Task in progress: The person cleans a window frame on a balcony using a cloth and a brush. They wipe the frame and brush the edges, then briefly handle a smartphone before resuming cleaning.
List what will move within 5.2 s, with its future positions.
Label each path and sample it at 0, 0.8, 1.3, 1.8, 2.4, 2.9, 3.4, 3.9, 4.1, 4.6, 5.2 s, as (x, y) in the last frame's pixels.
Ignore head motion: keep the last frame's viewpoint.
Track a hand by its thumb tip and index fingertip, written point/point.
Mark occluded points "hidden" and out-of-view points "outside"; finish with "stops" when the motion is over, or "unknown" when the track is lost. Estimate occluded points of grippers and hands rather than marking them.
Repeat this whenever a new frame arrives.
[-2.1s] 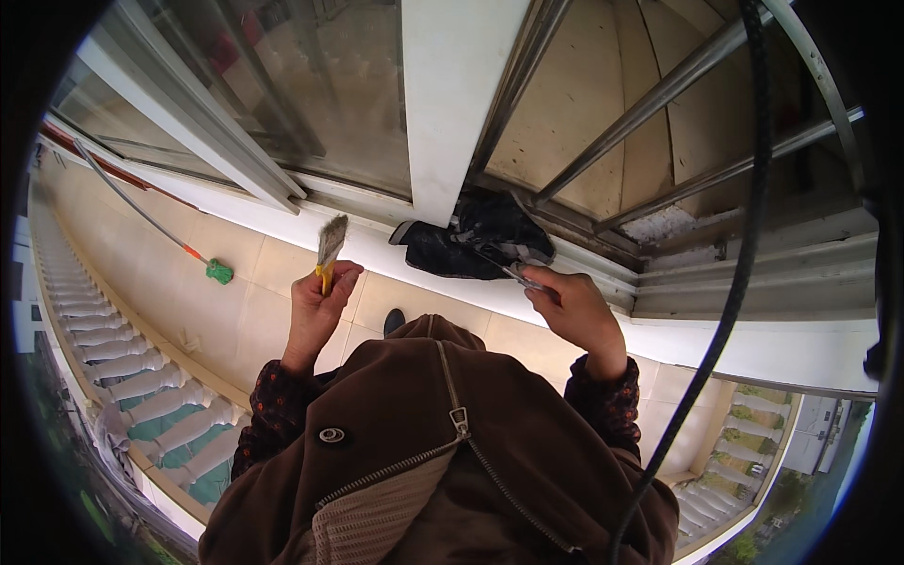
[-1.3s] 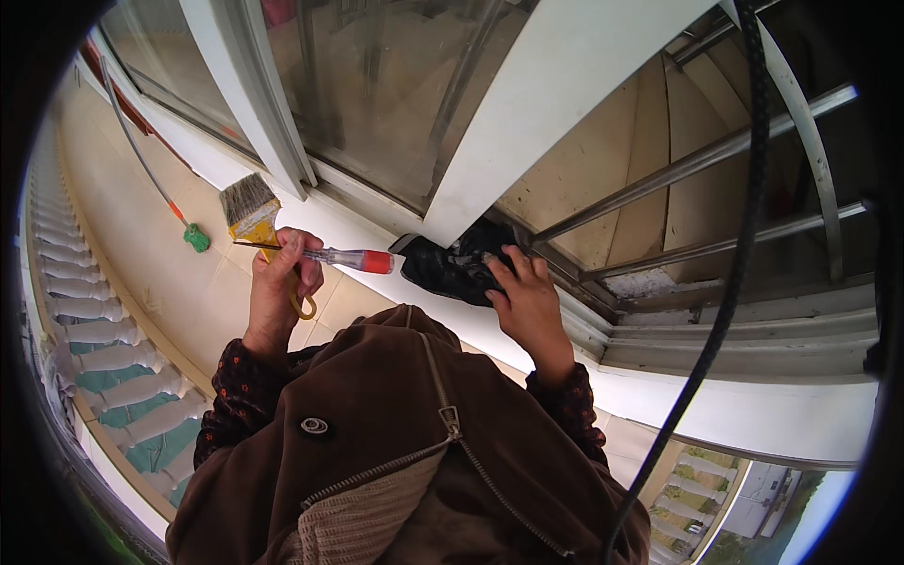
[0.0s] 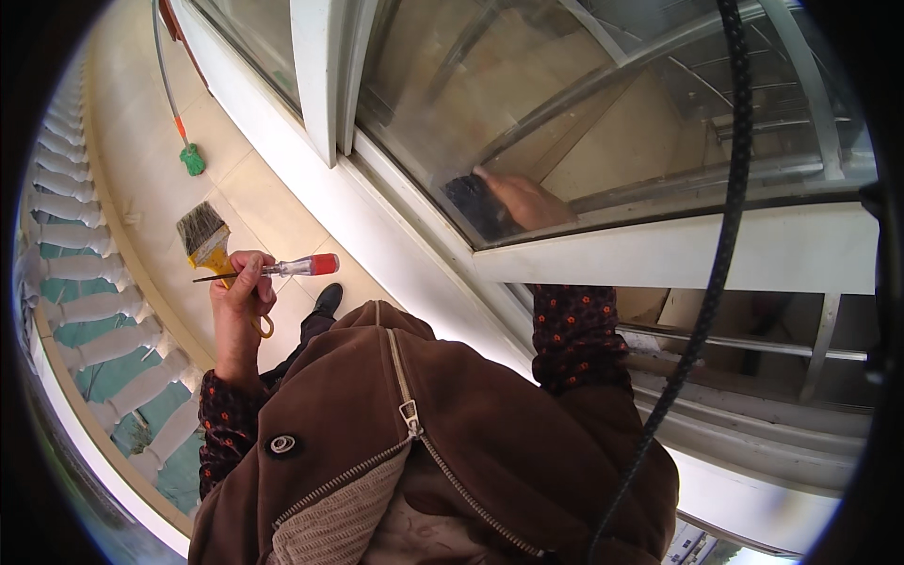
black cleaning cloth: (477, 205) (484, 219) (522, 205) (555, 370) (421, 223) (430, 200) (450, 276) (501, 253) (515, 296) (541, 294) (541, 294)
yellow-handled paintbrush: (210, 249) (211, 239) (208, 234) (228, 216) (238, 216) (220, 226) (220, 223) (212, 215) (217, 210) (210, 214) (215, 195)
screwdriver with clear and red handle: (282, 268) (277, 261) (273, 258) (293, 274) (290, 282) (275, 269) (268, 262) (273, 258) (279, 260) (278, 255) (282, 249)
white-framed sliding window pane: (565, 120) (565, 120) (565, 120) (603, 229) (372, 7) (373, 19) (408, 61) stops
left hand: (253, 257)/(265, 264) (252, 247)/(261, 255) (250, 245)/(257, 251) (272, 255)/(278, 263) (278, 265)/(278, 272) (263, 258)/(263, 262) (260, 253)/(258, 257) (252, 238)/(258, 249) (256, 236)/(265, 247) (253, 237)/(260, 245) (256, 228)/(262, 235)
right hand: (486, 208)/(474, 175) (490, 207)/(496, 222) (532, 186)/(519, 198) (581, 367)/(584, 345) (413, 235)/(425, 194) (347, 215)/(375, 194) (457, 260)/(463, 257) (548, 271)/(559, 258) (552, 304)/(562, 286) (412, 202)/(405, 195) (559, 272)/(567, 272)

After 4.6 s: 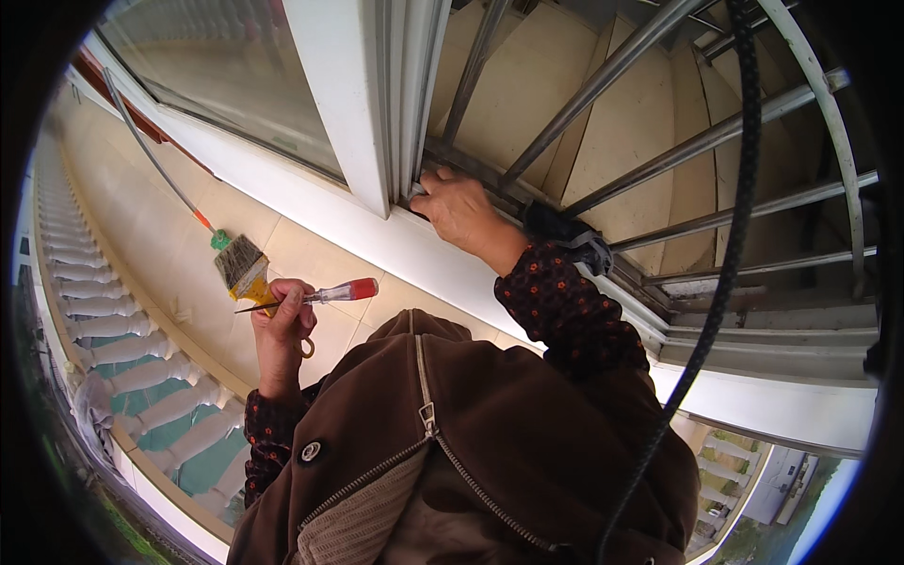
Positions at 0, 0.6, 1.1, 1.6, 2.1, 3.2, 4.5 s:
black cleaning cloth: (568, 237) (568, 237) (547, 265) (428, 167) (635, 299) (658, 252) (716, 367)
yellow-handled paintbrush: (250, 280) (249, 262) (254, 256) (253, 263) (257, 253) (249, 265) (261, 251)
left hand: (295, 286)/(304, 292) (294, 277)/(302, 283) (302, 276)/(309, 281) (300, 283)/(305, 287) (303, 276)/(306, 284) (292, 280)/(295, 286) (307, 273)/(310, 278)
right hand: (430, 210)/(422, 206) (584, 226)/(592, 223) (559, 266)/(574, 249) (409, 193)/(428, 195) (652, 300)/(657, 299) (678, 285)/(673, 257) (718, 344)/(713, 337)

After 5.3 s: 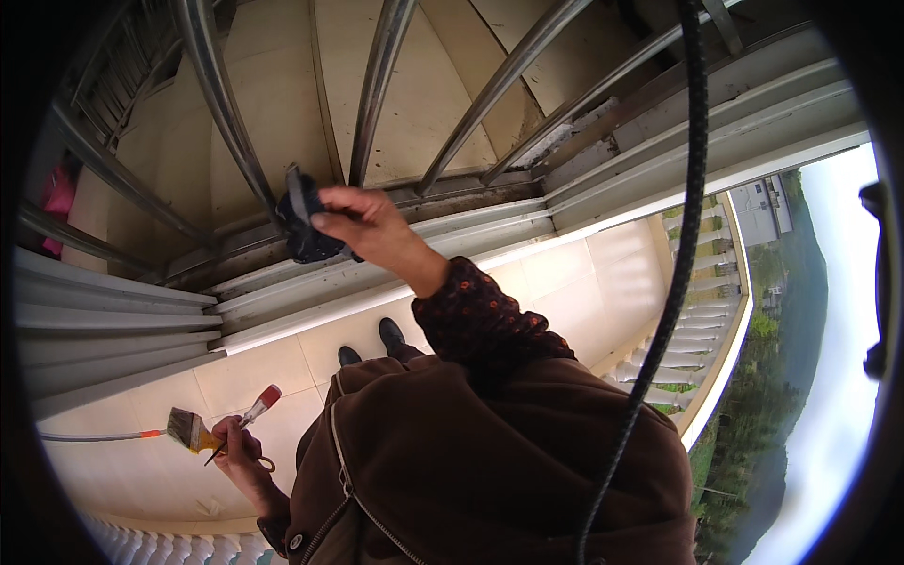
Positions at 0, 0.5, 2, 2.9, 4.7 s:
black cleaning cloth: (307, 219) (497, 202) (445, 230) (488, 232) (575, 373)
yellow-handled paintbrush: (198, 435) (199, 428) (193, 427) (185, 423) (481, 235)
screwdriver with clear and red handle: (250, 415) (253, 414) (244, 409) (236, 403) hidden
left hand: (230, 421)/(235, 424) (235, 416)/(239, 418) (226, 410)/(231, 413) (220, 406)/(223, 407) (469, 244)/(456, 241)
right hand: (318, 225)/(307, 208) (508, 208)/(504, 204) (465, 222)/(474, 211) (504, 227)/(507, 223) (591, 360)/(582, 360)

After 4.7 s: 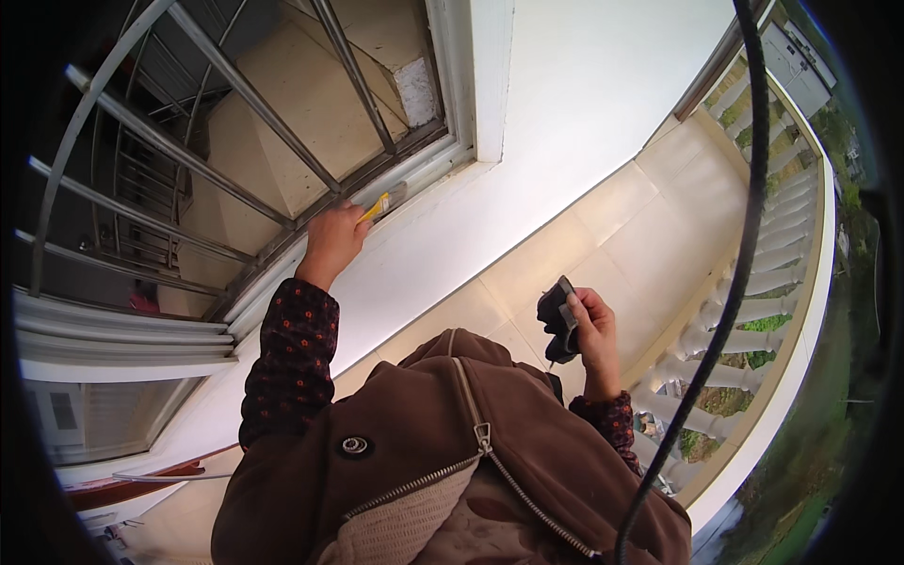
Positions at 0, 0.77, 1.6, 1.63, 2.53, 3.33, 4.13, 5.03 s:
black cleaning cloth: (558, 321) (532, 309) (394, 340) (386, 347) (312, 499) (299, 503) (321, 500) (491, 374)
yellow-handled paintbrush: (380, 206) (343, 256) (291, 509) (296, 520) outside outside outside hidden
left hand: (369, 221)/(357, 223) (332, 279)/(327, 269) (314, 505)/(319, 503) (321, 521)/(324, 521) outside outside outside (317, 424)/(316, 421)
right hand: (574, 297)/(566, 301) (539, 275)/(535, 285) (373, 329)/(383, 333) (364, 338)/(375, 341) (298, 498)/(303, 494) (286, 502)/(292, 499) (304, 495)/(310, 493) (507, 358)/(499, 361)

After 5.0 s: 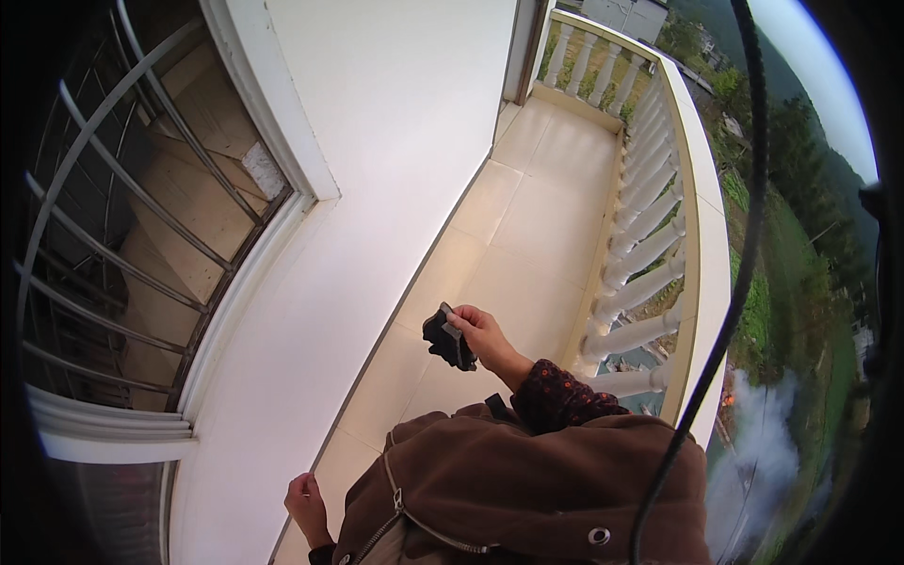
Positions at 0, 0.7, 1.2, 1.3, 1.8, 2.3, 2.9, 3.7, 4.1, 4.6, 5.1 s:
black cleaning cloth: (448, 339) (537, 214) (613, 188) (618, 173) (619, 126) (614, 99) (582, 47) (548, 17) (536, 13) (533, 8) (511, 6)
black smartphone: hidden hidden hidden hidden hidden hidden (551, 25) (527, 11) (516, 6) (509, 7) (493, 2)
left hand: (313, 480)/(312, 479) (407, 261)/(401, 267) (497, 191)/(488, 196) (504, 179)/(494, 184) (518, 130)/(509, 134) (533, 100)/(523, 103) (549, 24)/(548, 27) (533, 12)/(530, 17) (521, 6)/(517, 11) (518, 9)/(516, 12) (501, 3)/(500, 5)
right hand: (454, 315)/(449, 324) (551, 205)/(543, 210) (622, 183)/(615, 185) (625, 168)/(618, 170) (626, 122)/(622, 124) (619, 94)/(616, 96) (573, 35)/(564, 36) (541, 11)/(534, 8) (525, 4)/(517, 1) (521, 4)/(513, 1) (500, 3)/(492, 3)

